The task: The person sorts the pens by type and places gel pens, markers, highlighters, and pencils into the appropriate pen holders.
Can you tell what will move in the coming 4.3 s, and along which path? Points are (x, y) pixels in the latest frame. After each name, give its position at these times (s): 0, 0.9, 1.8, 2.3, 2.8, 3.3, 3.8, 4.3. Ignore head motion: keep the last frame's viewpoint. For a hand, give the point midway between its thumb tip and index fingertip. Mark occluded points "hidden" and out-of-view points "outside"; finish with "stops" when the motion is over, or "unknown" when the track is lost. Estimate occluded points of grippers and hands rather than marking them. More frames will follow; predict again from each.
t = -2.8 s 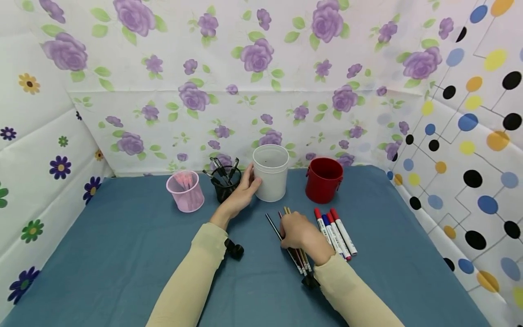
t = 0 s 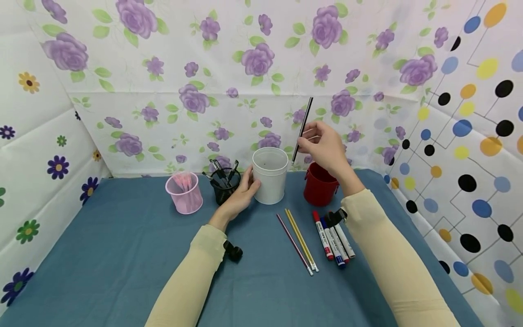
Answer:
black striped pencil: (302, 132) (279, 138) (257, 160) stops
right hand: (296, 137) (274, 141) (279, 147) (286, 162) (290, 194) (285, 217) (283, 230) (281, 234)

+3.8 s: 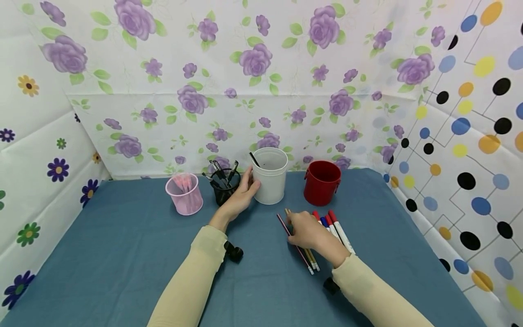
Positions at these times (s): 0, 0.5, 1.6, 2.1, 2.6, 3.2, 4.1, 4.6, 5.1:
red striped pencil: (295, 244) (293, 244) (291, 221) (295, 190) (298, 149) (292, 125) (272, 143) (254, 159) (254, 159)
right hand: (282, 230) (281, 234) (284, 213) (290, 185) (296, 145) (289, 123) (271, 142) (270, 147) (273, 151)

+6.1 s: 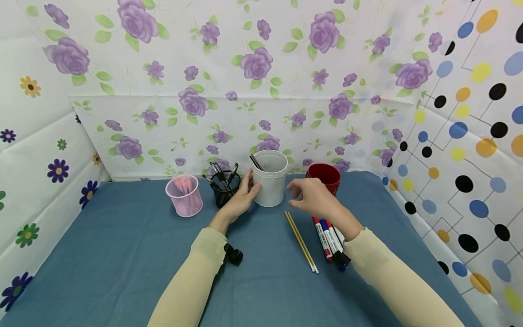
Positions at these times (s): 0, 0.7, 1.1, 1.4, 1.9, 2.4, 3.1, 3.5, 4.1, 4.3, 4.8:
yellow pencil: (299, 242) (299, 242) (299, 242) (297, 242) (293, 243) (290, 230) (297, 186) (301, 150) (292, 129) (287, 130) (276, 139)
right hand: (284, 197) (286, 226) (288, 230) (289, 236) (285, 237) (284, 224) (293, 182) (296, 150) (288, 130) (283, 131) (274, 139)

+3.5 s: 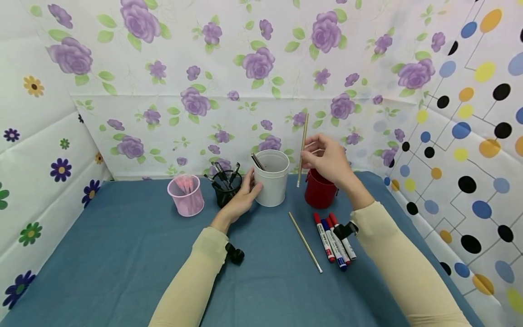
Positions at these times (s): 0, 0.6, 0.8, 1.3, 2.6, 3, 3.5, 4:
yellow pencil: (302, 150) (293, 129) (289, 130) (278, 139) (262, 160) stops
right hand: (298, 150) (290, 130) (285, 131) (275, 139) (275, 148) (281, 152) (286, 168) (290, 192)

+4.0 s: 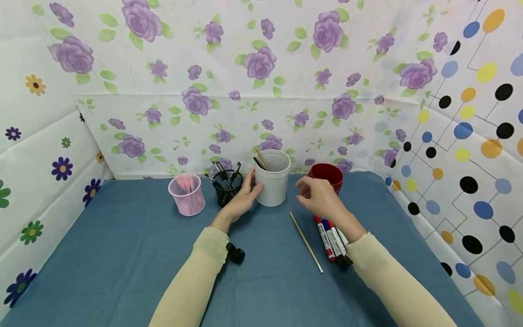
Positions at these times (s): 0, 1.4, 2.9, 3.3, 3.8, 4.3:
yellow pencil: (306, 243) (305, 242) (301, 162) (300, 134) (289, 127) (280, 138)
right hand: (292, 192) (294, 232) (297, 155) (296, 129) (287, 123) (277, 132)

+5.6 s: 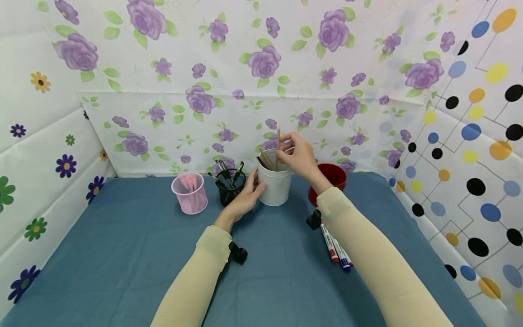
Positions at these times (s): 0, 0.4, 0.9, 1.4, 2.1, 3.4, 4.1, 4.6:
right hand: (275, 147) (282, 148) (295, 155) (317, 171) (337, 181) (352, 190) (352, 195) (353, 197)

